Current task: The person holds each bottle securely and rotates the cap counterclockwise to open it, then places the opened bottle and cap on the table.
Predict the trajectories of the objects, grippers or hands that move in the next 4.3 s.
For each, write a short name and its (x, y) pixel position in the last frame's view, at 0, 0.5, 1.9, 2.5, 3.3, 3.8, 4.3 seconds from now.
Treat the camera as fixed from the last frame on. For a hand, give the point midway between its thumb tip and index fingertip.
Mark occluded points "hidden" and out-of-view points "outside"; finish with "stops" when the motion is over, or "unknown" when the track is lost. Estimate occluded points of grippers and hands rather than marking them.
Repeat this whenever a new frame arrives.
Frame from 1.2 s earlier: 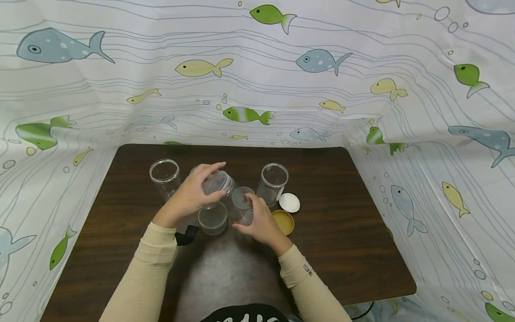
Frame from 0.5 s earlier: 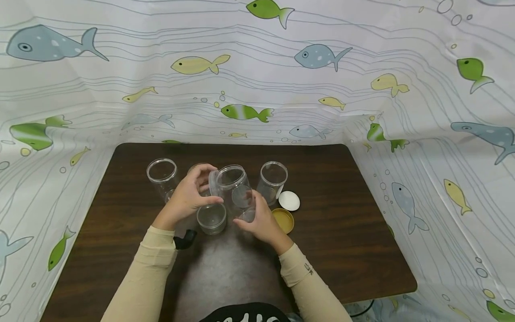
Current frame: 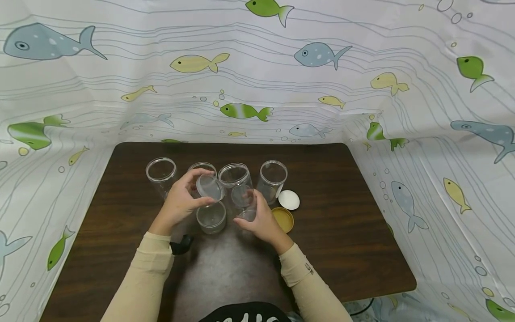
clear plastic lid: (209, 188) (203, 192) (176, 221) (175, 226) stops
tall clear plastic jar: (239, 192) (240, 193) (246, 200) (242, 204) (238, 213) (236, 217) (236, 217)
left hand: (208, 187) (196, 197) (167, 234) (171, 230) (169, 223) (155, 213) unknown
right hand: (236, 207) (237, 206) (240, 207) (237, 213) (232, 221) (233, 221) unknown

